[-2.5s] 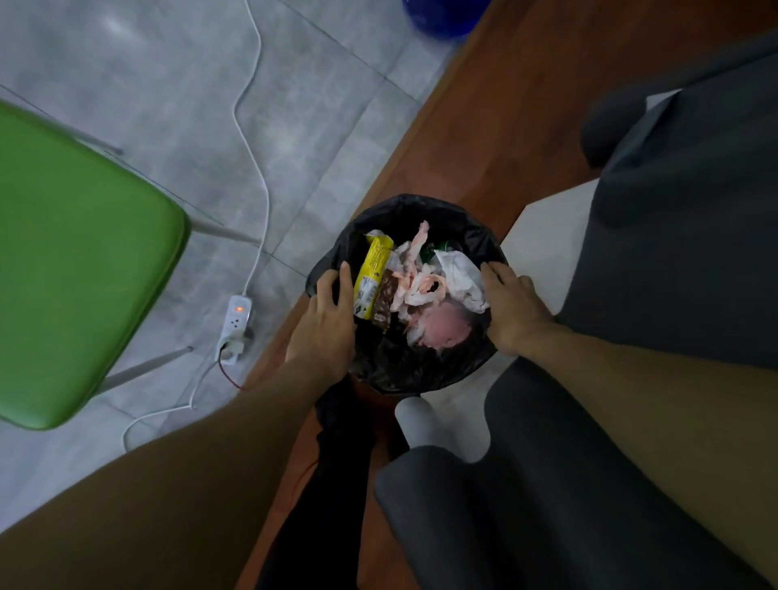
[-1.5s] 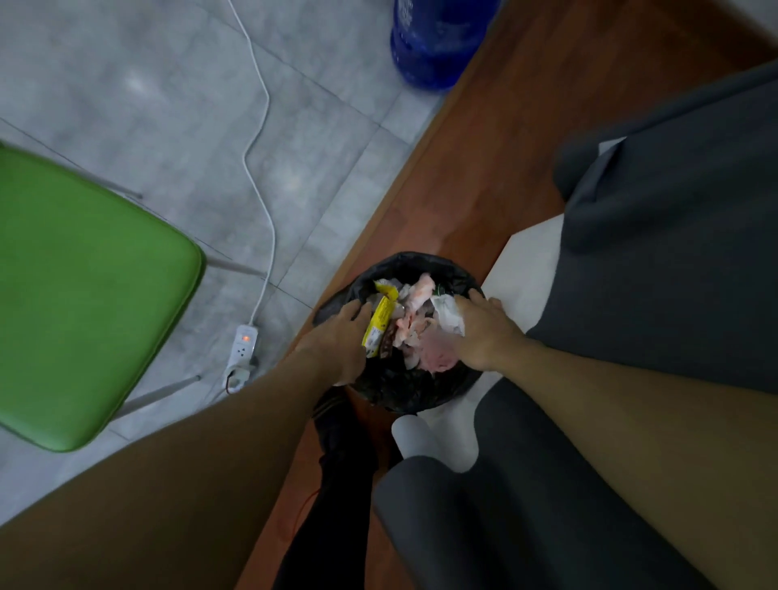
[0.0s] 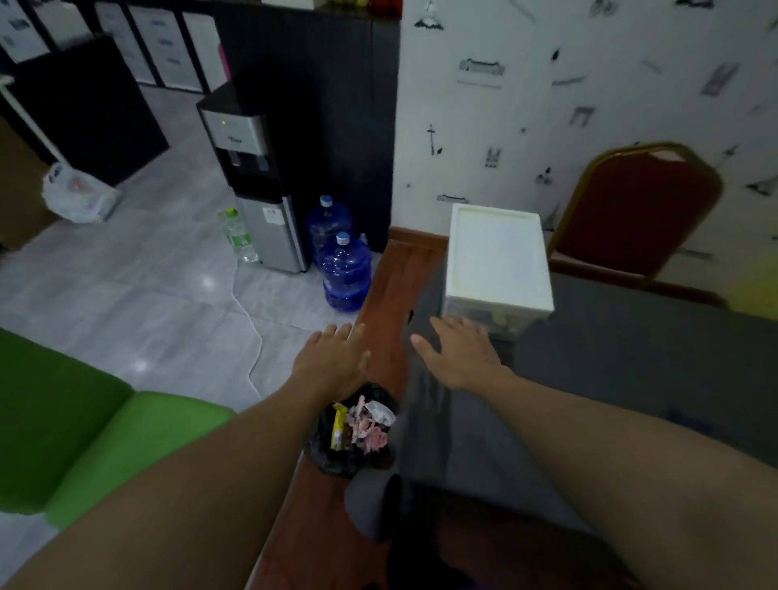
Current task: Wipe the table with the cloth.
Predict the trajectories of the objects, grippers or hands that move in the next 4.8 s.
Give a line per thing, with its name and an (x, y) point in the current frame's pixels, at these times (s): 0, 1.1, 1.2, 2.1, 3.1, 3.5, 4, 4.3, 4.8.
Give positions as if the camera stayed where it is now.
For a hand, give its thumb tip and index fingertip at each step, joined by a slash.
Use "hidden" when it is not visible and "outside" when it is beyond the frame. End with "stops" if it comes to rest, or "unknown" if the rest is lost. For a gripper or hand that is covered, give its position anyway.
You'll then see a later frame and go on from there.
small dark blue cloth: hidden (703, 436) (696, 433) (597, 331) (542, 286) (559, 293) (572, 316) (574, 362) (561, 427)
left hand: (368, 349)/(361, 322) (588, 395)/(578, 364) (575, 386)/(564, 356) (535, 374)/(526, 348) (532, 377)/(524, 350) (532, 376)/(523, 349) (529, 372)/(522, 347) (525, 371)/(521, 346) (502, 403)/(492, 376)
right hand: (414, 335)/(433, 317) (678, 443)/(694, 424) (679, 442)/(692, 421) (596, 332)/(600, 320) (549, 292)/(542, 277) (568, 297)/(559, 283) (579, 325)/(570, 310) (582, 375)/(569, 358) (570, 442)/(553, 422)

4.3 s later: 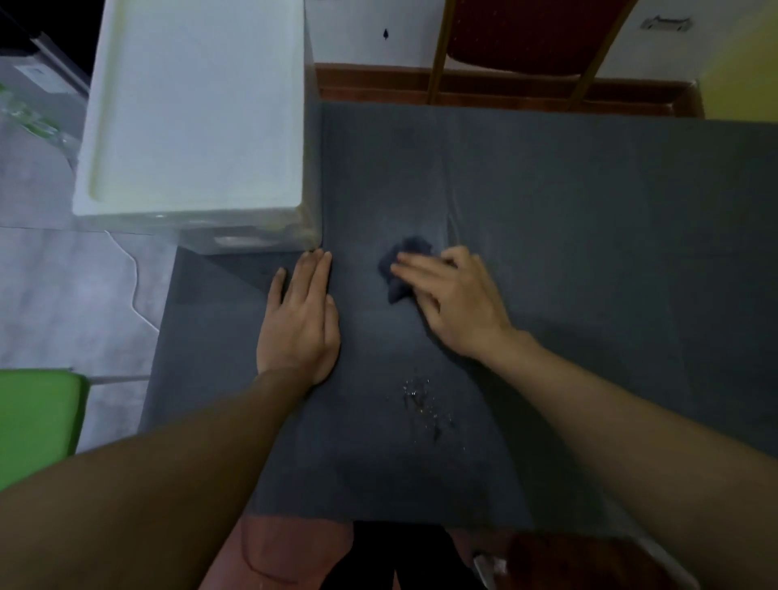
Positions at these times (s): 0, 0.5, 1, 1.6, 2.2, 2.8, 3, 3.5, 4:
small dark blue cloth: (406, 266) (373, 379) (352, 343) (388, 380) (436, 446) (440, 426) (484, 329) (476, 313) (490, 314)
left hand: (327, 299)/(322, 256) (283, 363)/(273, 319) (259, 367)/(242, 326) (296, 376)/(291, 331) (397, 333)/(384, 287) (401, 334)/(387, 287) (400, 334)/(387, 287) (402, 334)/(387, 288) (437, 247)/(423, 206)
right hand: (417, 284)/(398, 260) (386, 398)/(361, 376) (366, 354)/(344, 331) (399, 395)/(385, 367) (440, 469)/(414, 443) (457, 440)/(429, 415) (503, 341)/(492, 313) (491, 330)/(478, 303) (504, 332)/(480, 315)

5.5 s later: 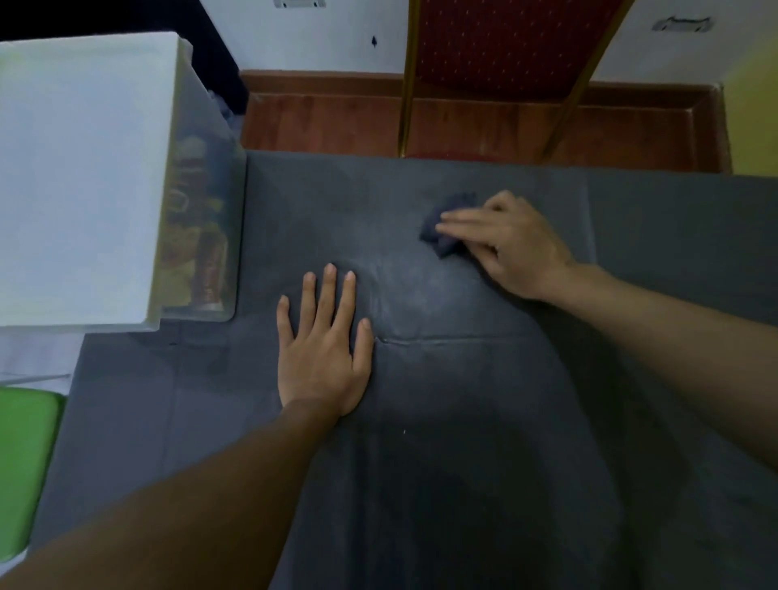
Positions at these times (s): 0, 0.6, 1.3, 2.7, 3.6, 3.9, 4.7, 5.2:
small dark blue cloth: (447, 225) (469, 325) (441, 550) (529, 452) (524, 279) (540, 215) (573, 251) (604, 374)
left hand: (360, 321)/(343, 275) (360, 321)/(346, 281) (413, 373)/(410, 327) (472, 389)/(462, 335) stops
right hand: (467, 232)/(442, 221) (488, 339)/(465, 320) outside/(417, 571) (546, 469)/(515, 450) (544, 289)/(514, 277) (555, 226)/(527, 208) (600, 255)/(570, 237) (625, 392)/(600, 372)

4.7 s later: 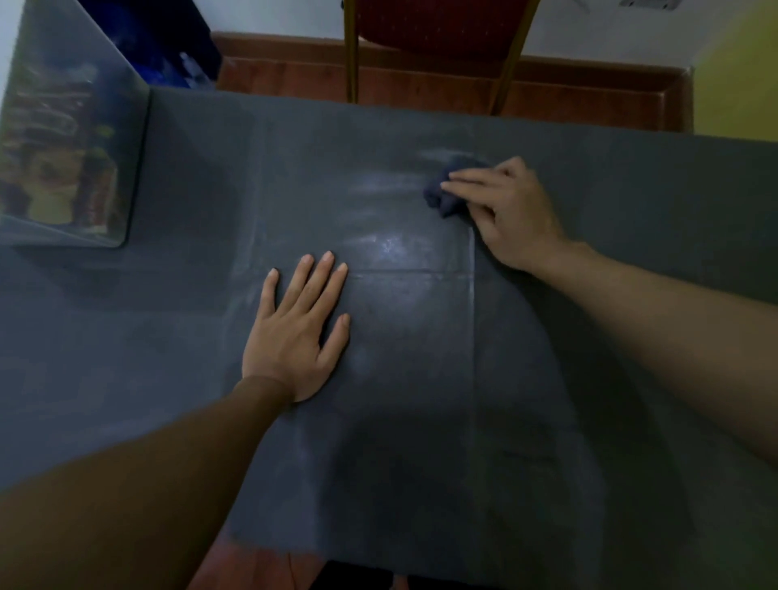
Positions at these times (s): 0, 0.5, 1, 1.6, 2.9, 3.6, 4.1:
small dark blue cloth: (450, 191) (464, 308) (454, 455) (503, 504) (566, 370) (534, 305) (507, 214)
left hand: (342, 315)/(337, 265) (343, 314)/(339, 267) (417, 336)/(424, 291) (477, 351)/(474, 301) (474, 351)/(472, 301) (472, 348)/(466, 295) (471, 348)/(464, 294)
right hand: (473, 195)/(449, 178) (483, 325)/(461, 305) (457, 492)/(428, 471) (515, 535)/(482, 512) (584, 381)/(560, 359) (554, 311)/(522, 305) (533, 214)/(501, 207)

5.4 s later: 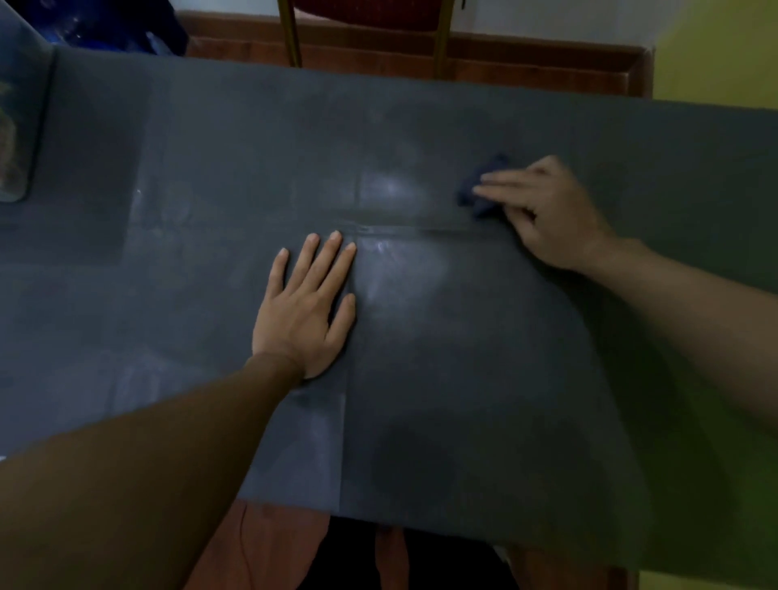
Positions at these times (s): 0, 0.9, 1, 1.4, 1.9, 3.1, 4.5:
small dark blue cloth: (483, 187) (444, 452) (462, 429) (535, 409) (548, 397) (550, 161) (638, 151)
left hand: (351, 296)/(345, 245) (416, 311)/(408, 269) (438, 314)/(430, 270) (485, 334)/(461, 267) (496, 281)/(474, 232) (508, 252)/(488, 197) (506, 253)/(486, 199)
right hand: (504, 198)/(476, 184) (463, 476)/(432, 458) (479, 454)/(454, 430) (546, 429)/(521, 406) (561, 420)/(544, 389) (567, 169)/(541, 156) (650, 168)/(627, 147)

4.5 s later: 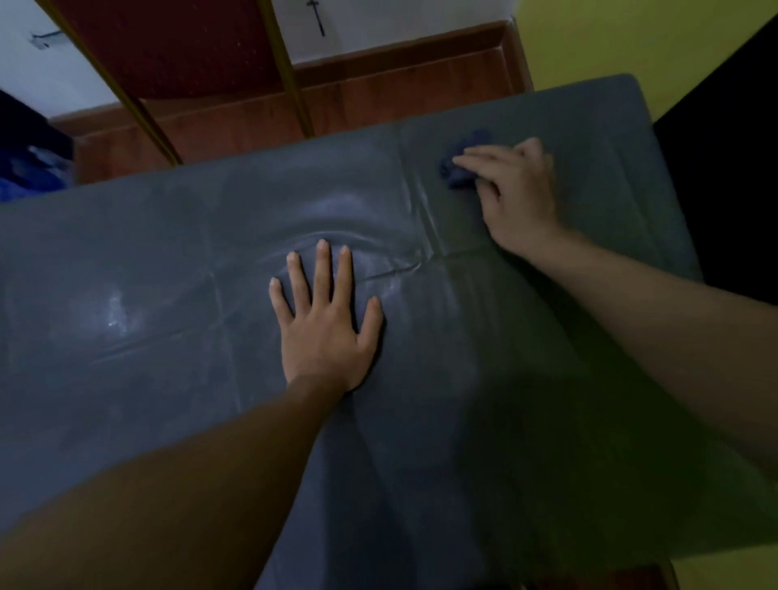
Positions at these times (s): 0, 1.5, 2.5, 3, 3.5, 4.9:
small dark blue cloth: (466, 161) (600, 436) (598, 297) (580, 191) (579, 127) (599, 401)
left hand: (373, 299)/(339, 251) (522, 343)/(508, 282) (502, 323)/(488, 268) (503, 321)/(487, 268) (501, 322)/(486, 268) (508, 334)/(490, 278)
right hand: (481, 174)/(456, 159) (593, 463)/(583, 426) (611, 323)/(599, 283) (593, 213)/(588, 173) (586, 145)/(570, 119) (590, 433)/(587, 387)

